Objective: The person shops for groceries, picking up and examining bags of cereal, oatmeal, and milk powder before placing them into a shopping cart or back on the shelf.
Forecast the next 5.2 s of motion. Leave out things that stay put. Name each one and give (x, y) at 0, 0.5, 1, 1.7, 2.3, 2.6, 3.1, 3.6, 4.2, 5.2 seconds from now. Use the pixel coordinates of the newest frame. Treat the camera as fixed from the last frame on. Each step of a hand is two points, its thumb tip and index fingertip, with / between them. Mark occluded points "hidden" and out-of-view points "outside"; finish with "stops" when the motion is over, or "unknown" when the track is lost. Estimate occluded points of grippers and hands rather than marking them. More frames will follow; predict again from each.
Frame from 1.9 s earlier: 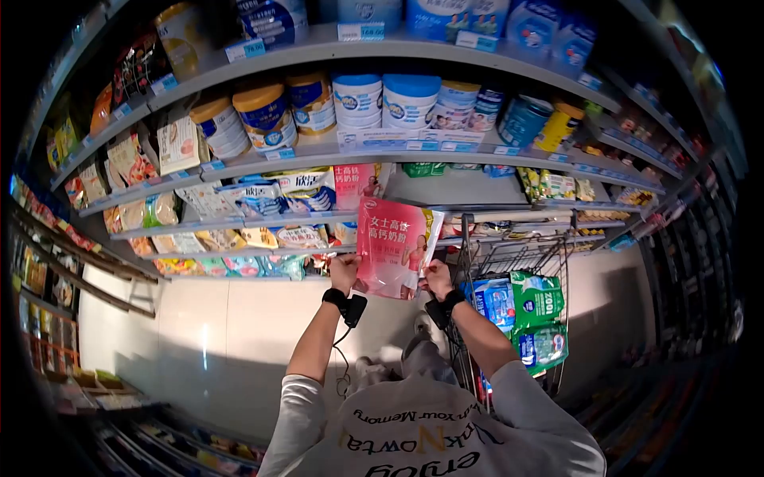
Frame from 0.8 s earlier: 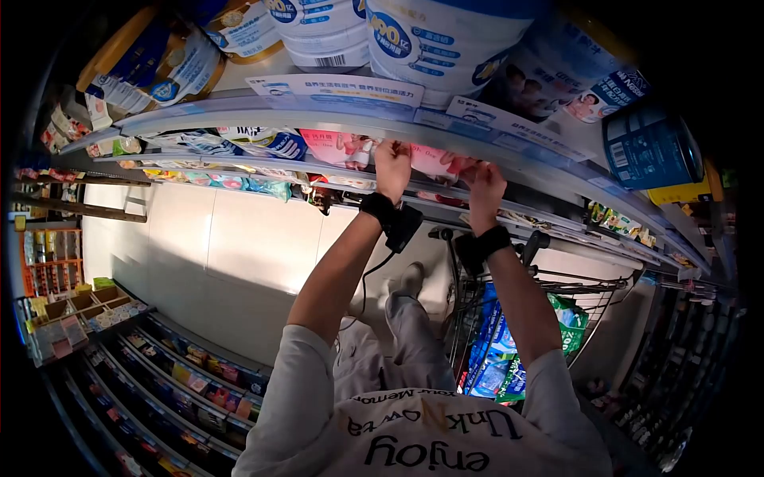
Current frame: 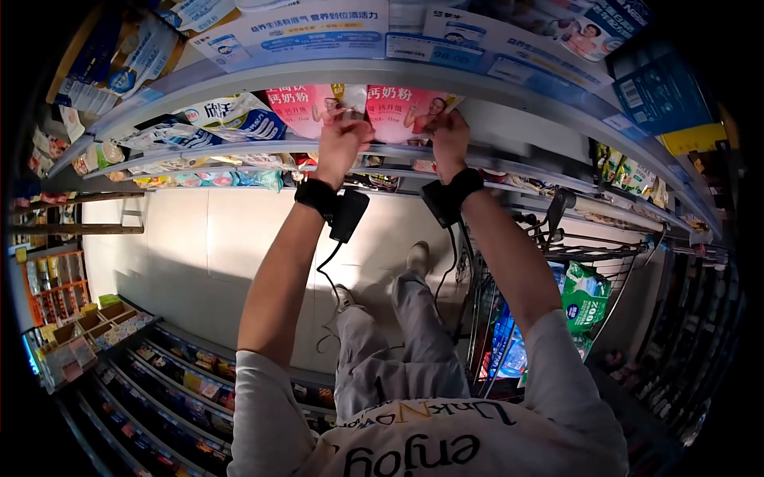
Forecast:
green 100% skim milk powder bag: (585, 296) (585, 296) (585, 296) (582, 301) (571, 298) (571, 297) (595, 321) (601, 310) (606, 305) (679, 301)
left hand: (363, 127)/(370, 124) (373, 259)/(378, 251) (469, 344)/(473, 340) (553, 341)/(552, 341) (572, 327)/(568, 325) (572, 324)/(573, 317) (596, 317)/(592, 316) (566, 308)/(563, 296) (553, 333)/(547, 336) (646, 297)/(646, 291)
right hand: (440, 116)/(434, 109) (449, 255)/(448, 242) (526, 378)/(525, 372) (607, 317)/(612, 309) (611, 297)/(613, 283) (609, 303)/(606, 293) (621, 336)/(622, 332) (644, 368)/(643, 370) (634, 339)/(632, 338) (687, 342)/(686, 344)

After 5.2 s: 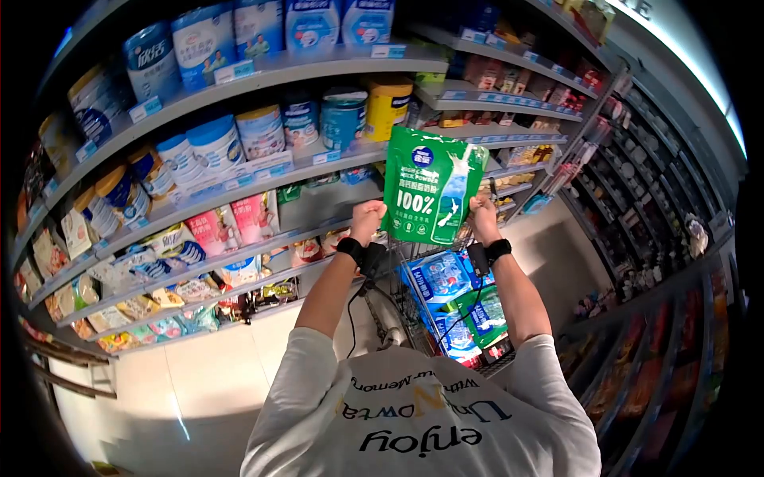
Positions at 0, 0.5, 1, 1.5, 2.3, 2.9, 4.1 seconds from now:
green 100% skim milk powder bag: (430, 187) (342, 249) (323, 206) (303, 203) (297, 202) stops
green Nestle milk powder bag with blue label: (485, 315) (485, 315) (485, 315) (485, 315) (485, 315) (485, 315) (544, 269)
wire shopping cart: (454, 292) (454, 292) (454, 292) (454, 292) (454, 292) (466, 281) (495, 264)
left hand: (384, 204)/(386, 203) (308, 272)/(307, 271) (292, 212)/(292, 212) (292, 211)/(285, 208) (340, 277)/(339, 276) (439, 305)/(438, 302) (472, 249)/(471, 247)
right hand: (471, 195)/(472, 196) (373, 248)/(369, 247) (346, 193)/(342, 195) (326, 189)/(323, 186) (373, 271)/(369, 270) (494, 339)/(495, 341) (548, 269)/(549, 266)

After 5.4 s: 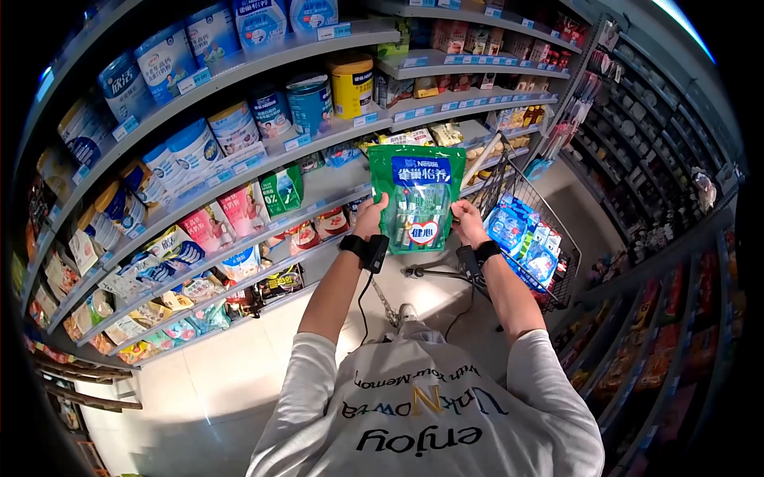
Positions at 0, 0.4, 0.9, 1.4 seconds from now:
green Nestle milk powder bag with blue label: (417, 197) (438, 176) (446, 177) (406, 202)
left hand: (387, 191)/(392, 194) (404, 187)/(407, 184) (409, 184)/(411, 185) (373, 217)/(372, 224)
right hand: (453, 201)/(452, 202) (480, 182)/(481, 185) (486, 186)/(486, 189) (439, 198)/(441, 200)

